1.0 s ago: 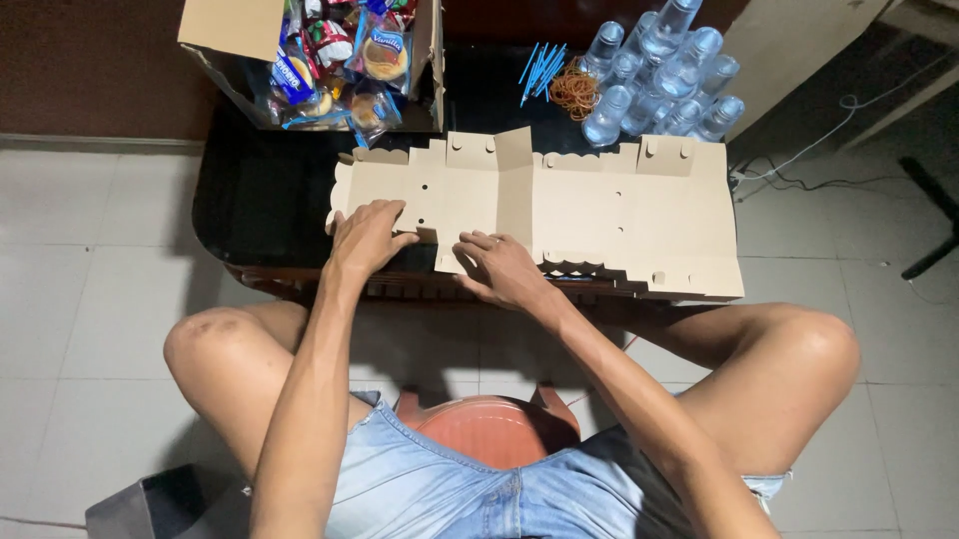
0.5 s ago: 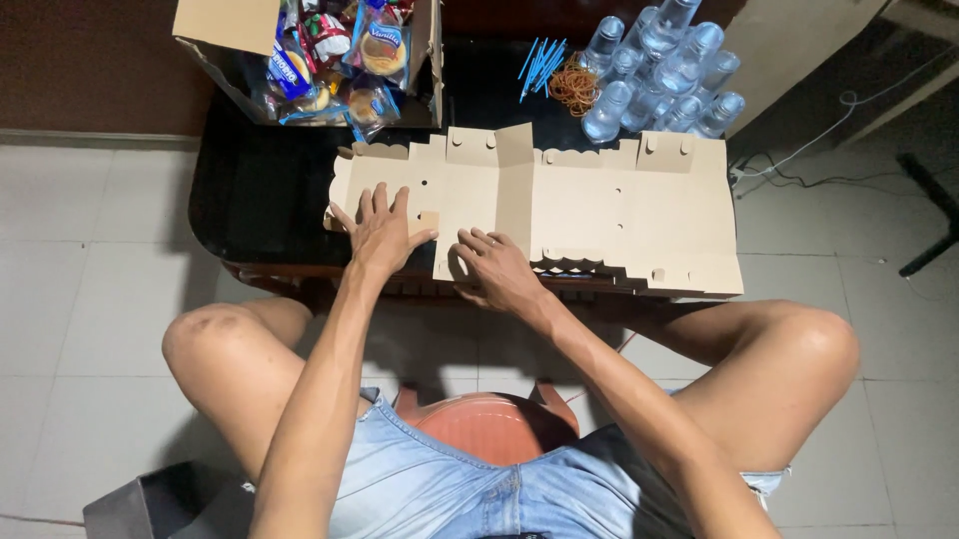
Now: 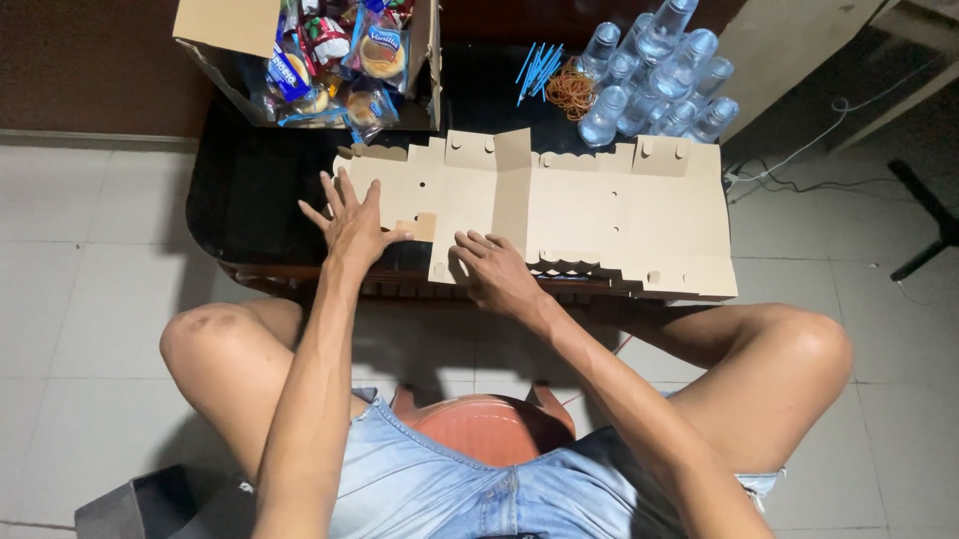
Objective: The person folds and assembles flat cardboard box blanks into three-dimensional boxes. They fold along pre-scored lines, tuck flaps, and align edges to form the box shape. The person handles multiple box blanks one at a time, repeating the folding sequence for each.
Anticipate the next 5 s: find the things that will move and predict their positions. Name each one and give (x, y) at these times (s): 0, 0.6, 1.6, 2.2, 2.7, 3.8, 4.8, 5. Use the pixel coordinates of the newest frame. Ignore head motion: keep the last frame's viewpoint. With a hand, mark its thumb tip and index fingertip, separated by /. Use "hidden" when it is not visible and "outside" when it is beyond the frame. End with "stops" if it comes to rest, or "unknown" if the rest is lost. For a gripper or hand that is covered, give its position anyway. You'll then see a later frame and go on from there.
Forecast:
scalloped brown cardboard box blank: (432, 196) (428, 194) (417, 195) (415, 195) (415, 194) (412, 196) stops
left hand: (410, 237)/(376, 184) (428, 275)/(454, 217) (428, 254)/(423, 259) (431, 229)/(428, 209) (460, 244)/(435, 202) (434, 247)/(427, 196) (435, 243)/(423, 217) (435, 247)/(424, 216)
right hand: (471, 290)/(451, 249) (459, 273)/(448, 247) (456, 280)/(449, 228) (449, 280)/(453, 220) (455, 283)/(459, 253) (460, 285)/(457, 252) (498, 250)/(483, 208) (493, 240)/(489, 204)

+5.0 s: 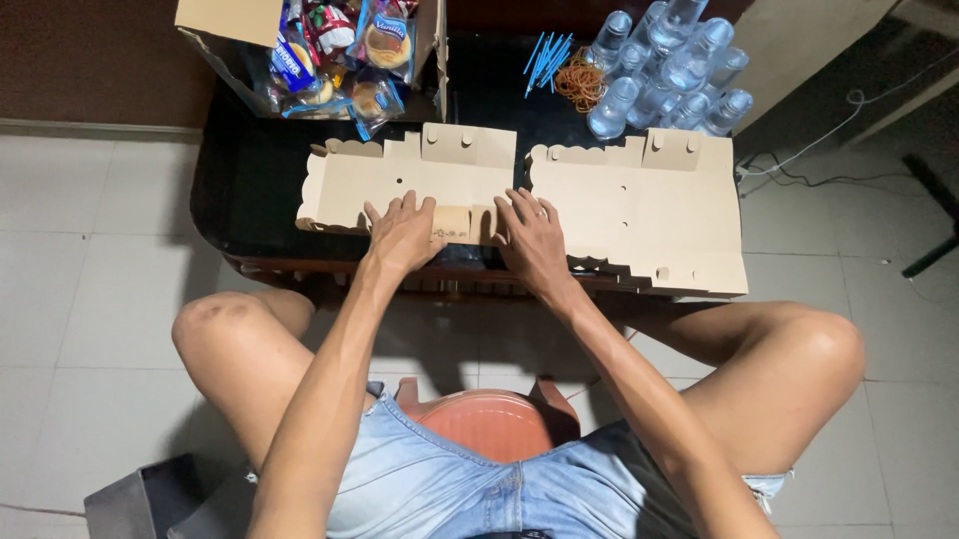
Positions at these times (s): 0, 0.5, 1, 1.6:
left hand: (440, 241)/(429, 210) (478, 233)/(432, 199) (475, 235)/(433, 197) (438, 235)/(443, 219)
right hand: (500, 236)/(496, 198) (476, 266)/(472, 249) (494, 265)/(495, 249) (513, 275)/(503, 216)

